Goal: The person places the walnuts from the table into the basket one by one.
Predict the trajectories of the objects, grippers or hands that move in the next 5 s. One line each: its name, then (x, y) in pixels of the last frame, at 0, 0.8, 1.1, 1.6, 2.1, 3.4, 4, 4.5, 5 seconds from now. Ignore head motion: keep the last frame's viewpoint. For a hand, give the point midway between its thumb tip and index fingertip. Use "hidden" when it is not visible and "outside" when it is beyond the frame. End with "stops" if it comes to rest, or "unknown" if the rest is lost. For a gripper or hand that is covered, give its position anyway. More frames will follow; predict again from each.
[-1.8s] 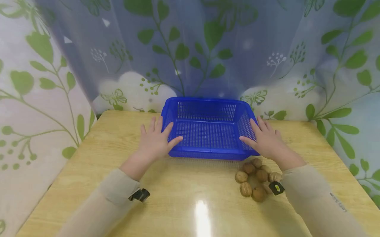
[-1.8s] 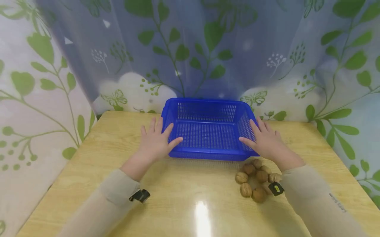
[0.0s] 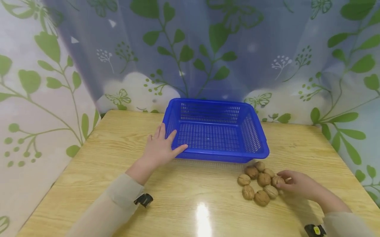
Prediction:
light tan walnut: (277, 182) (280, 169) (275, 156) (250, 131) (222, 115) (179, 135) stops
right hand: (272, 177) (275, 164) (270, 152) (246, 130) (219, 115) (195, 114) (216, 116) (255, 131) (255, 161)

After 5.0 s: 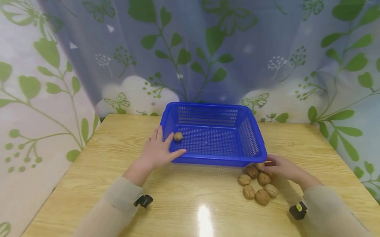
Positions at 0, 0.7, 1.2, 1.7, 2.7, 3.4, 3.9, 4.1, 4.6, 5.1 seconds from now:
tan walnut: (259, 165) (266, 164) (277, 163) (265, 145) (223, 114) (200, 113) (195, 120) (193, 125) stops
right hand: (255, 161) (261, 159) (272, 158) (261, 142) (221, 114) (199, 112) (195, 119) (195, 119) (206, 113) (226, 118)

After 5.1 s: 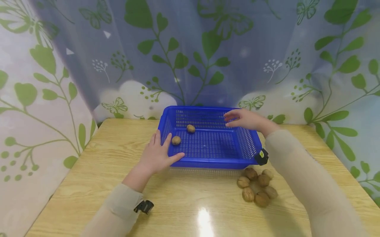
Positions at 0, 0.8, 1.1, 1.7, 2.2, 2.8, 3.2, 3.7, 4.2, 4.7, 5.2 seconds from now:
small pale walnut: (267, 174) (267, 174) (267, 174) (267, 174) (268, 174) (275, 168) (281, 151) (268, 140) (244, 124) (222, 113) (211, 115)
right hand: (224, 120) (252, 137) (260, 146) (262, 167) (262, 170) (270, 162) (276, 147) (262, 136) (240, 122) (219, 112) (210, 116)

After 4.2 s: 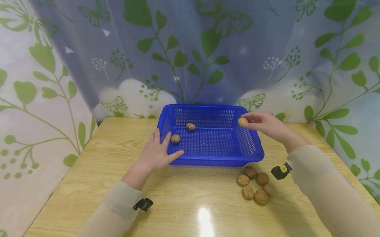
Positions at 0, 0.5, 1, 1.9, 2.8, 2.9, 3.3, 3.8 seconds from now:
small pale walnut: (243, 122) (220, 111) (210, 113) (187, 137) stops
right hand: (239, 121) (218, 111) (209, 114) (214, 112) (234, 127) (237, 130) (249, 140) (261, 151)

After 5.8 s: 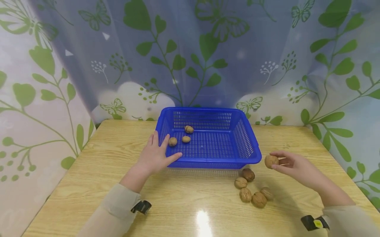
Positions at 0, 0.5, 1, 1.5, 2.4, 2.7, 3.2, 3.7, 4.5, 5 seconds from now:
round brown walnut: (271, 161) (255, 149) (235, 134) (215, 119) (205, 119) (206, 121) (194, 135) stops
right hand: (266, 157) (252, 146) (233, 132) (216, 120) (208, 121) (210, 121) (211, 118) (224, 121) (246, 146) (258, 165)

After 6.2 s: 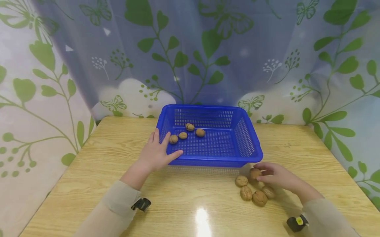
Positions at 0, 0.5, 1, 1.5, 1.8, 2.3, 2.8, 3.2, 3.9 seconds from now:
dark brown walnut: (255, 174) (263, 172) (269, 168) (272, 162) (268, 155) (251, 142) (240, 133) (232, 123) (223, 114)
right hand: (252, 169) (259, 167) (265, 162) (269, 157) (264, 151) (248, 140) (237, 131) (230, 122) (220, 114)

